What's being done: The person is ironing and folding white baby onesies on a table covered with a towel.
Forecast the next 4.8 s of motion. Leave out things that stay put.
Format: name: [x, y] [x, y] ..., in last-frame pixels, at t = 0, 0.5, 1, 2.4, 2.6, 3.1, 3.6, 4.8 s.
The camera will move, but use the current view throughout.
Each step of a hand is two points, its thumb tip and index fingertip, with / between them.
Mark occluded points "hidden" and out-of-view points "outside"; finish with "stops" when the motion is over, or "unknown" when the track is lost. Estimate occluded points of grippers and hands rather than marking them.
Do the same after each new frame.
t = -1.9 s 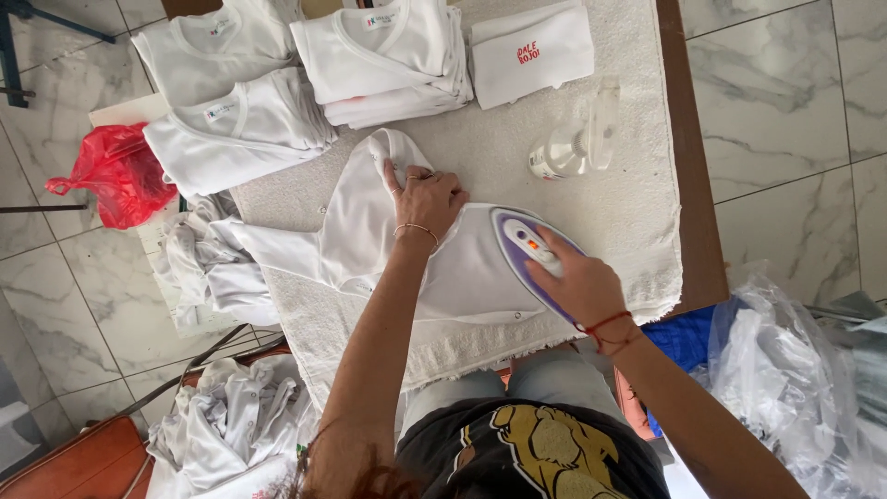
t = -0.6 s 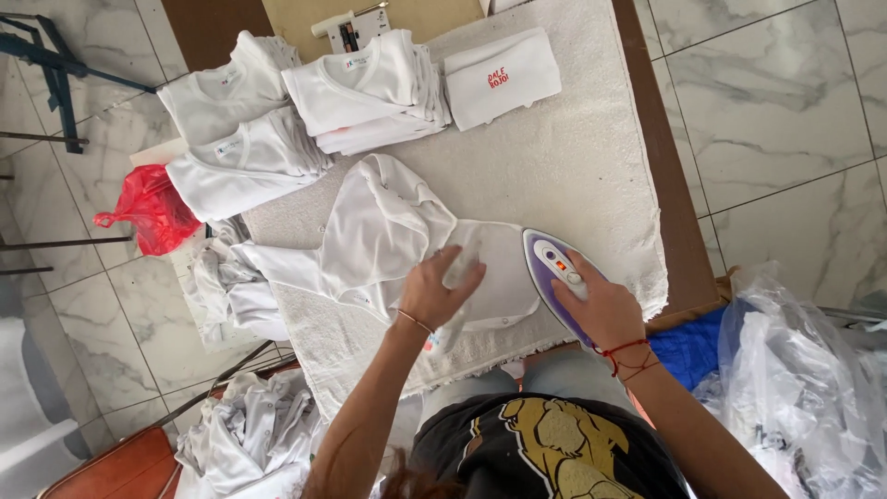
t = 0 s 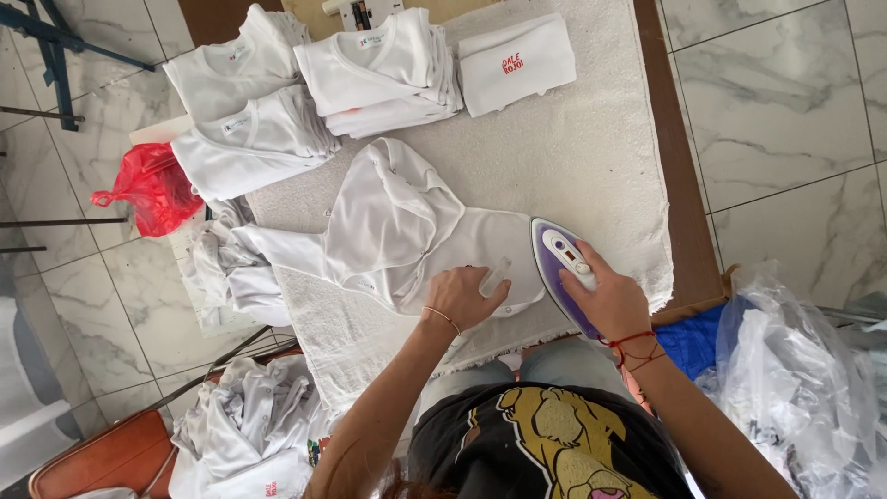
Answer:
purple and white iron: [571, 270] [555, 272] [560, 268] [532, 286] [531, 302] [533, 297] [522, 303] [432, 315]
clear spray bottle: [481, 288] [449, 249] [476, 148] [475, 138] stops
white onesie with teddy bear print: [410, 236] [410, 236] [410, 236] [410, 236] [410, 236] [401, 253] [389, 256] [389, 256]
left hand: [509, 286]/[479, 292] [477, 223]/[459, 214] [514, 140]/[478, 105] [455, 315]/[448, 316] [471, 326]/[453, 319] [488, 343]/[489, 348] [413, 350]/[411, 354] [368, 327]/[366, 329]
right hand: [559, 274]/[575, 244] [543, 277]/[553, 245] [550, 273]/[559, 240] [536, 313]/[514, 280] [538, 327]/[509, 300] [538, 322]/[504, 302] [528, 328]/[495, 306] [422, 341]/[401, 315]

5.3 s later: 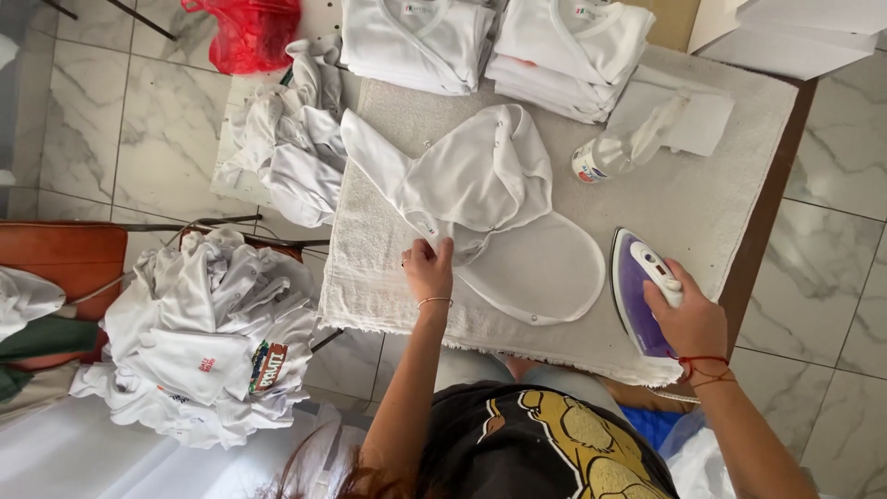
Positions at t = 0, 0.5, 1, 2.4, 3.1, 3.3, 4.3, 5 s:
white onesie with teddy bear print: [485, 208] [477, 304] [461, 348] [489, 237] stops
left hand: [451, 240]/[436, 257] [431, 335]/[432, 320] [398, 357]/[388, 342] [471, 316]/[465, 309] [477, 302]/[492, 273] [472, 300]/[471, 310] [486, 314]/[480, 310] [514, 272]/[519, 229]
right hand: [642, 287]/[664, 261] [547, 241]/[457, 236] [563, 391]/[581, 379] [546, 286]/[553, 284] [492, 325]/[495, 319] [498, 327]/[498, 324] [552, 304]/[544, 291] [544, 291]/[572, 255]

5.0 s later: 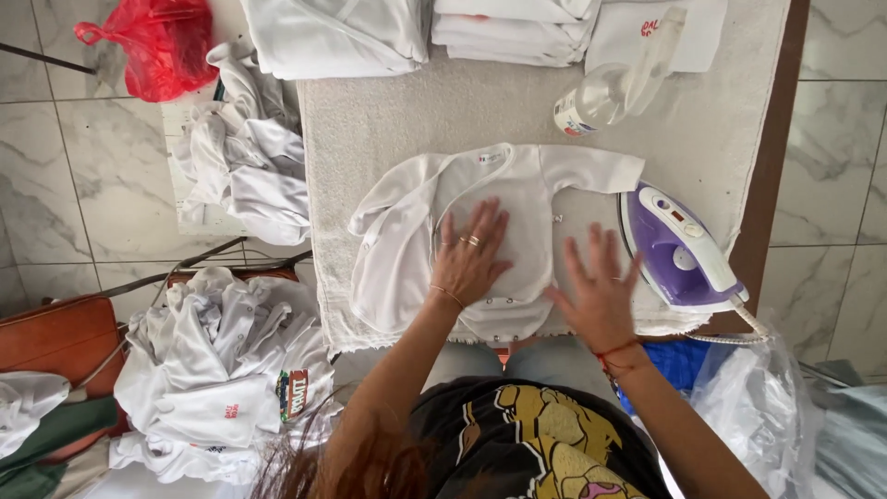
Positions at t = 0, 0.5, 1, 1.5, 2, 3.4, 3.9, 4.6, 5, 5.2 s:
purple and white iron: [679, 249] [616, 279] [514, 223] [479, 230] [517, 226] [657, 255] stops
white onesie with teddy bear print: [478, 240] [478, 240] [465, 234] [456, 231] [471, 240] [480, 246] [479, 241] [474, 235] stops
left hand: [517, 268]/[511, 221] [514, 170]/[500, 132] [476, 157]/[467, 152] [444, 152]/[438, 156] [444, 158]/[439, 158] [496, 341]/[491, 343] [496, 344]/[489, 342] [495, 333]/[487, 329] [486, 324]/[479, 322] [487, 327]/[479, 322]
right hand: [553, 283]/[576, 239] [614, 293]/[640, 239] [506, 227]/[538, 189] [473, 230]/[512, 203] [515, 229]/[539, 188] [562, 325]/[569, 309] [512, 347]/[524, 343] [512, 327]/[505, 316] [507, 321]/[510, 318] [507, 318]/[509, 317]

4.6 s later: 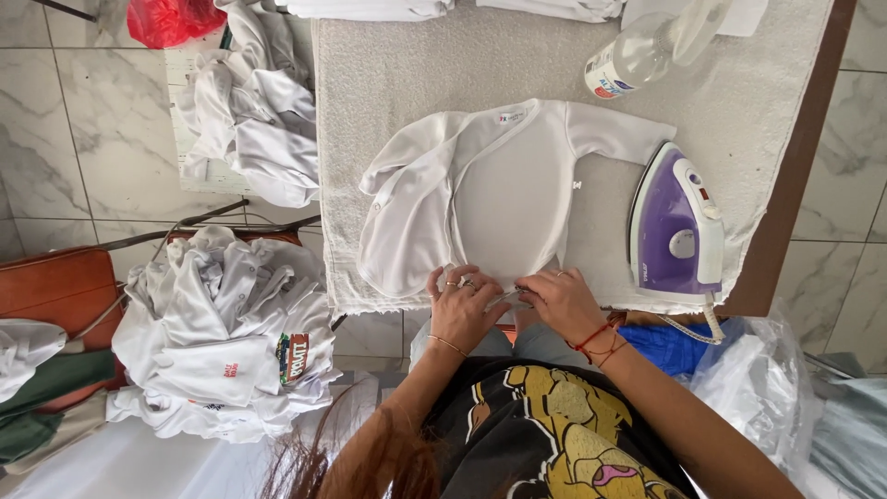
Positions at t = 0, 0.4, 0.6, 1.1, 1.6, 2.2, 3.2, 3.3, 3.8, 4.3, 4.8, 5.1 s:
white onesie with teddy bear print: [489, 198] [491, 197] [490, 197] [491, 202] [488, 206] [502, 201] [518, 206] [520, 206] [523, 209] [520, 207] [517, 208] [506, 205]
left hand: [506, 300]/[498, 295] [496, 292]/[488, 289] [496, 294]/[488, 290] [492, 285]/[490, 284] [401, 242]/[381, 236] [530, 279]/[523, 265] [566, 169]/[550, 166] [565, 177]/[547, 176] [568, 189]/[538, 185] [558, 184]/[548, 177] [561, 167]/[554, 163] [447, 117]/[448, 111]
right hand: [523, 295]/[517, 284] [518, 289]/[521, 287] [518, 286]/[520, 285] [517, 286]/[529, 285] [522, 269]/[526, 264] [549, 181]/[499, 207] [561, 214]/[583, 201] [574, 204]/[586, 199] [583, 204]/[592, 193] [576, 182]/[567, 177] [563, 182]/[566, 179] [557, 182]/[561, 180]

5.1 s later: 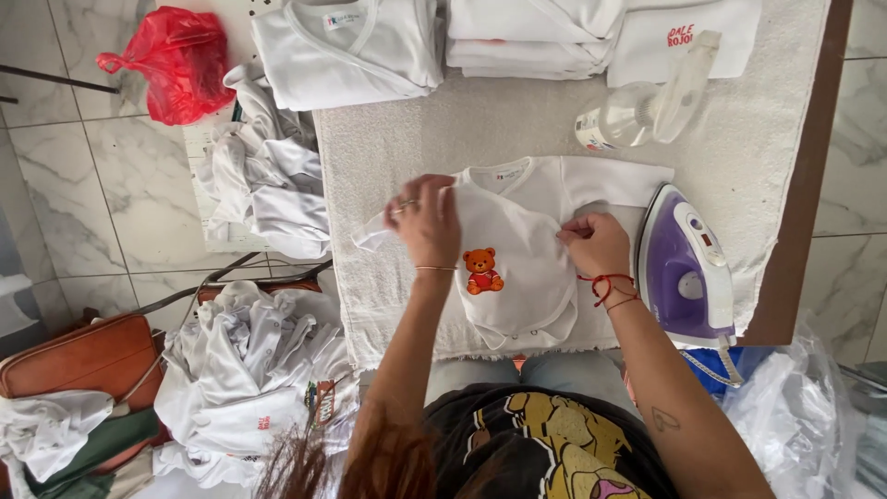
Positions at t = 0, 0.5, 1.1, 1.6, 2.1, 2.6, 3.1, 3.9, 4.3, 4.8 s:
purple and white iron: [685, 268] [685, 268] [685, 268] [685, 268] [685, 268] [553, 273] [388, 207] [364, 184] [608, 269] [541, 267]
left hand: [447, 189]/[448, 184] [364, 224]/[351, 234] [352, 224]/[333, 231] [362, 231]/[357, 209] [461, 237]/[432, 188] [394, 300]/[387, 310] [381, 307]/[376, 321] [379, 313]/[374, 325] [407, 263]/[401, 269] [474, 172]/[457, 168]
right hand: [561, 234]/[565, 230] [560, 235]/[569, 231] [562, 234]/[575, 230] [565, 233]/[563, 225] [680, 256]/[737, 260] [530, 296]/[532, 250] [343, 238]/[319, 212] [329, 218]/[305, 192] [599, 284]/[620, 235] [530, 280]/[536, 241]

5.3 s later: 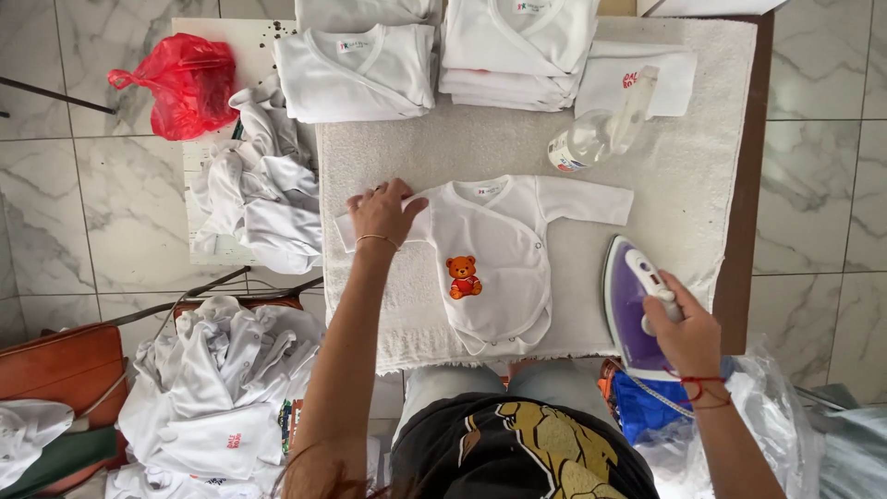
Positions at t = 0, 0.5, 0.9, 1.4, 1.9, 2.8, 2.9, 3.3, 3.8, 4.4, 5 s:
purple and white iron: [646, 308] [669, 282] stops
white onesie with teddy bear print: [493, 263] [493, 263] [495, 264] [494, 261] [497, 268] [481, 265] [482, 266] [481, 259] [479, 254] [482, 258] [478, 281]
left hand: [424, 202]/[407, 198] [499, 320]/[487, 311] [506, 336]/[492, 331] [467, 267]/[473, 244] [370, 235]/[356, 225] [415, 349]/[427, 353] [494, 352]/[492, 349] [478, 347]/[477, 314] [474, 333]/[474, 318] [450, 217]/[433, 201] [433, 325]/[451, 324]
right hand: [641, 303]/[655, 275] [549, 301]/[545, 295] [532, 317]/[530, 315] [580, 214]/[575, 207] [627, 212]/[635, 210] [633, 328]/[606, 333] [605, 333]/[585, 339] [522, 337]/[515, 353] [518, 327]/[504, 320] [494, 210]/[513, 191] [538, 319]/[518, 314]

